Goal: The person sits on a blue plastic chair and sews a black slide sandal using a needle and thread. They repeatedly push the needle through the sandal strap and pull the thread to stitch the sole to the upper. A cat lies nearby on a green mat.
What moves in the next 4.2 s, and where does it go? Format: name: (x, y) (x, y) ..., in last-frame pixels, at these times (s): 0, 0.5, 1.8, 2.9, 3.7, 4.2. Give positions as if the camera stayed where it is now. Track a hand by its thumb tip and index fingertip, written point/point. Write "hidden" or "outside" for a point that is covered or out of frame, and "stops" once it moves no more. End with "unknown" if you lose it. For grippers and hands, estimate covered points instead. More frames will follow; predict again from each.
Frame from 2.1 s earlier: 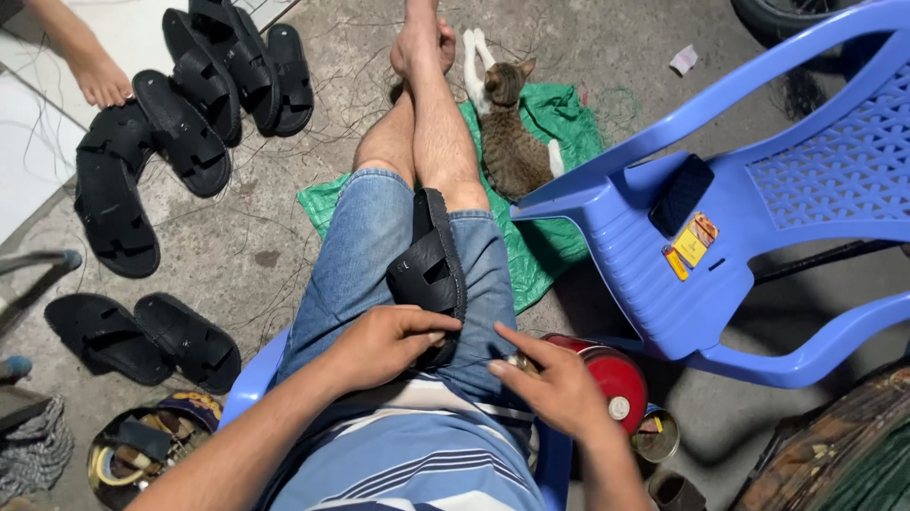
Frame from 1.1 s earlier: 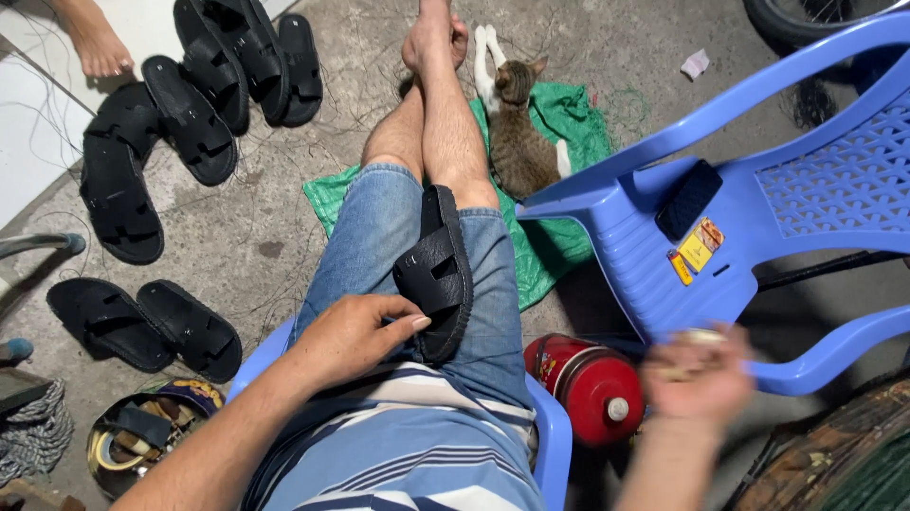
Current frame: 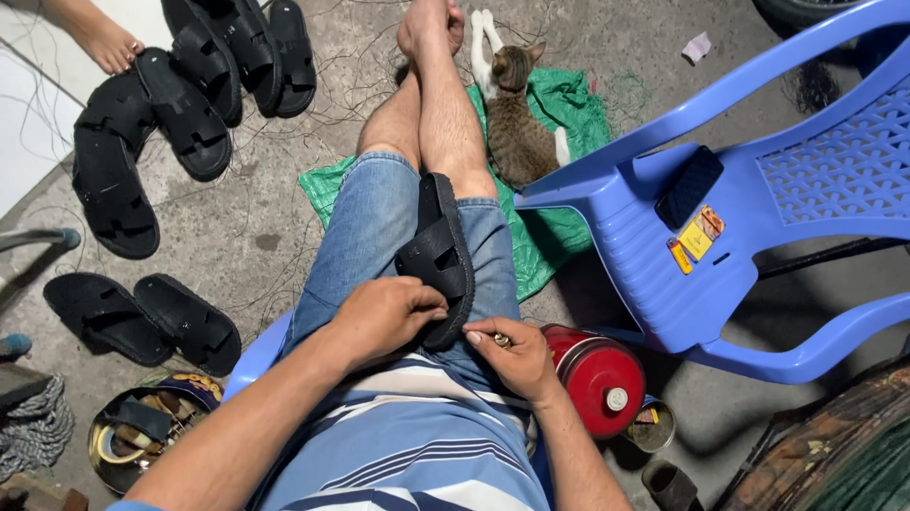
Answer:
sewing awl needle: (499, 339) (571, 317) (483, 325) (480, 324) (510, 331) (515, 325)
left hand: (446, 313)/(446, 305) (397, 277)/(410, 264) (460, 333)/(464, 328) (440, 320)/(448, 303) (430, 336)/(440, 312) (432, 310)/(432, 325)
right hand: (470, 335)/(465, 328) (567, 321)/(552, 288) (487, 346)/(473, 316) (476, 344)/(469, 317) (489, 334)/(490, 330) (482, 320)/(480, 317)

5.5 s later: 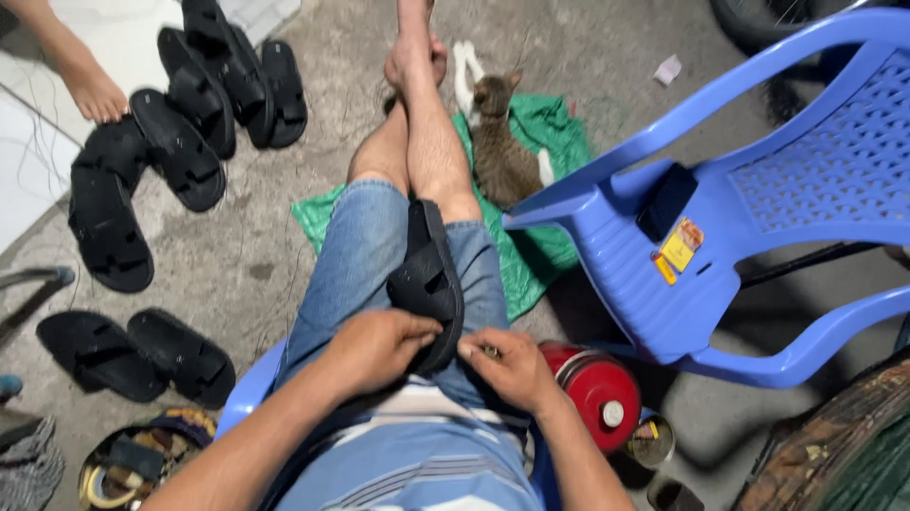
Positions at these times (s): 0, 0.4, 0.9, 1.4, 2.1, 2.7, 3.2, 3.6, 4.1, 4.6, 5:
sewing awl needle: (488, 349) (527, 325) (467, 340) (471, 341) (465, 341) (464, 340) (497, 347) (468, 358) (758, 363) (488, 336) (486, 343)
thin black thread: hidden hidden (443, 344) (440, 344) (435, 345) (446, 341) (455, 338) (425, 347) (445, 336) (468, 324) (446, 332)
left hand: (431, 338)/(442, 329) (291, 266)/(313, 267) (436, 358)/(434, 337) (453, 350)/(454, 342) (408, 362)/(407, 360) (436, 349)/(453, 329) (427, 341)/(442, 323) (414, 357)/(415, 324) (403, 340)/(408, 337) (388, 363)/(402, 384) (428, 334)/(435, 324)
right hand: (464, 349)/(460, 348) (532, 336)/(512, 313) (480, 364)/(451, 338) (475, 360)/(463, 331) (469, 362)/(457, 346) (464, 365)/(453, 337) (470, 347)/(468, 345) (451, 359)/(433, 342) (808, 326)/(826, 328) (461, 338)/(456, 334) (457, 342)/(452, 340)

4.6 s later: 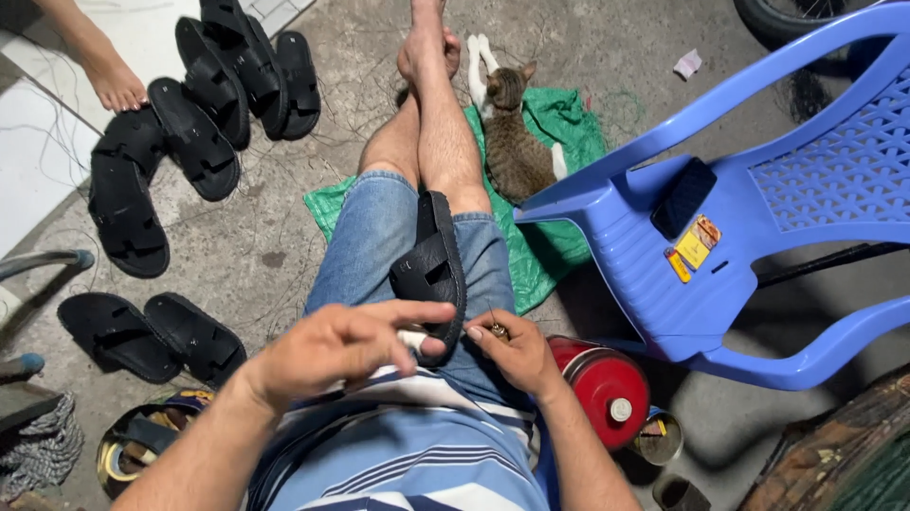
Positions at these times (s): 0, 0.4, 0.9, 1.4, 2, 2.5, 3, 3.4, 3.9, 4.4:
sewing awl needle: (496, 331) (494, 338) (547, 303) (475, 327) (477, 329) (471, 328) (474, 327) (469, 329) (496, 336) (515, 353)
thin black thread: (476, 318) (454, 326) (453, 328) (451, 331) hidden hidden hidden hidden (454, 327) (474, 329)
left hand: (395, 354)/(410, 375) (437, 327)/(444, 318) (231, 207)/(250, 209) (447, 349)/(446, 332) (460, 339)/(460, 332) (447, 341)/(454, 333) (449, 337)/(458, 326) (447, 333)/(460, 318) (428, 335)/(440, 316) (455, 326)/(457, 320)
right hand: (470, 332)/(465, 328) (465, 336)/(461, 334) (554, 317)/(536, 289) (491, 351)/(461, 325) (486, 352)/(469, 323) (477, 345)/(465, 329) (475, 351)/(459, 330) (478, 360)/(459, 330) (466, 339)/(467, 332) (487, 367)/(493, 355)

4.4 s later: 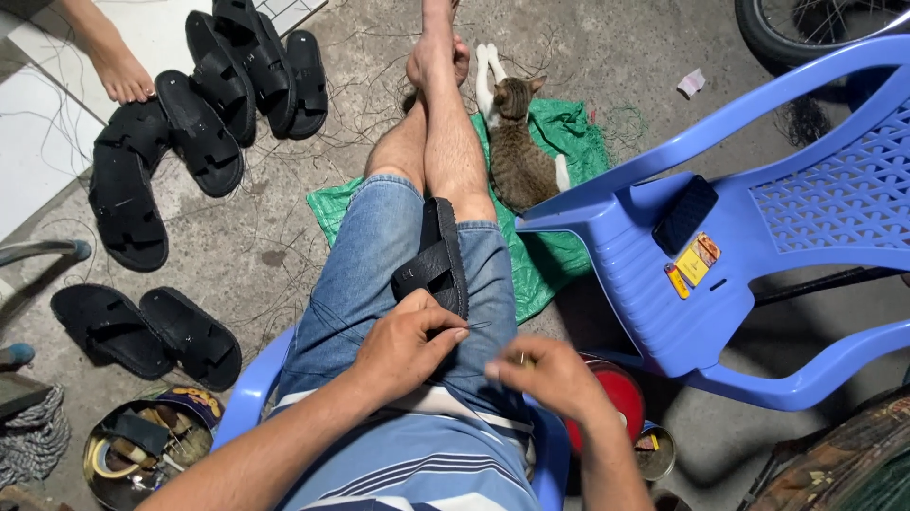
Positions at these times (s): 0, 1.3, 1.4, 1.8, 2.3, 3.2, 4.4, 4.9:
sewing awl needle: (520, 359) (635, 334) (510, 343) (490, 349) (499, 362) (475, 331) (472, 330) (463, 324)
thin black thread: (481, 334) hidden hidden (454, 350) (463, 363) (454, 334) (458, 336) (446, 329)
left hand: (462, 329)/(464, 323) (416, 349)/(421, 340) (416, 352)/(421, 344) (435, 365)/(435, 343) (451, 365)/(448, 339) (450, 349)/(443, 337) (443, 351)/(452, 343) (440, 342)/(433, 329)
right hand: (492, 372)/(498, 360) (645, 328)/(643, 303) (500, 343)/(498, 314) (467, 346)/(463, 347) (470, 363)/(474, 369) (492, 353)/(464, 327) (474, 349)/(461, 334) (470, 341)/(457, 330)

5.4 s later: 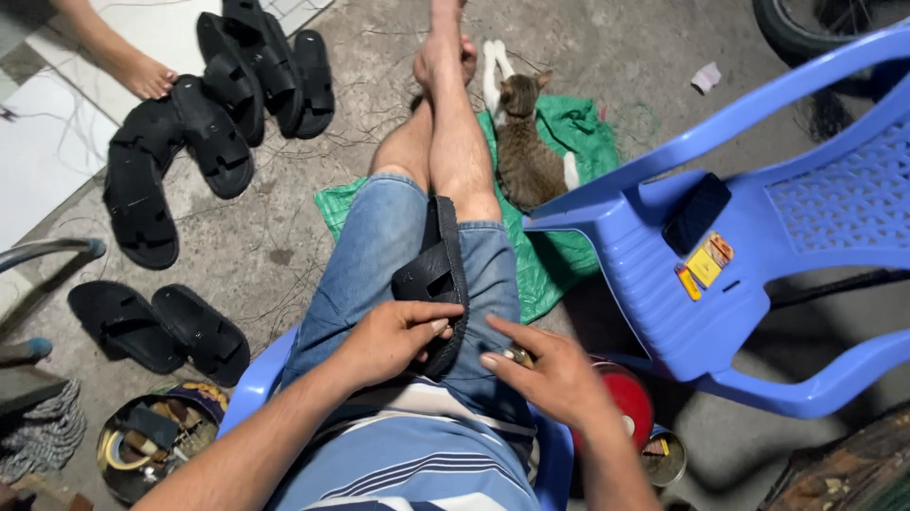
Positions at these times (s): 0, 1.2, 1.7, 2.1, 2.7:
sewing awl needle: (520, 356) (488, 334) (495, 335) (499, 348) (471, 327)
thin black thread: (476, 334) (476, 322) (452, 333) (466, 347) (421, 329)
left hand: (442, 321)/(460, 306) (412, 352)/(419, 353) (436, 338)/(438, 333) (448, 356)/(458, 326) (347, 312)/(368, 294)
right hand: (489, 359)/(487, 325) (473, 333)/(471, 313) (465, 332)/(458, 327) (473, 350)/(471, 349) (483, 347)/(463, 326)

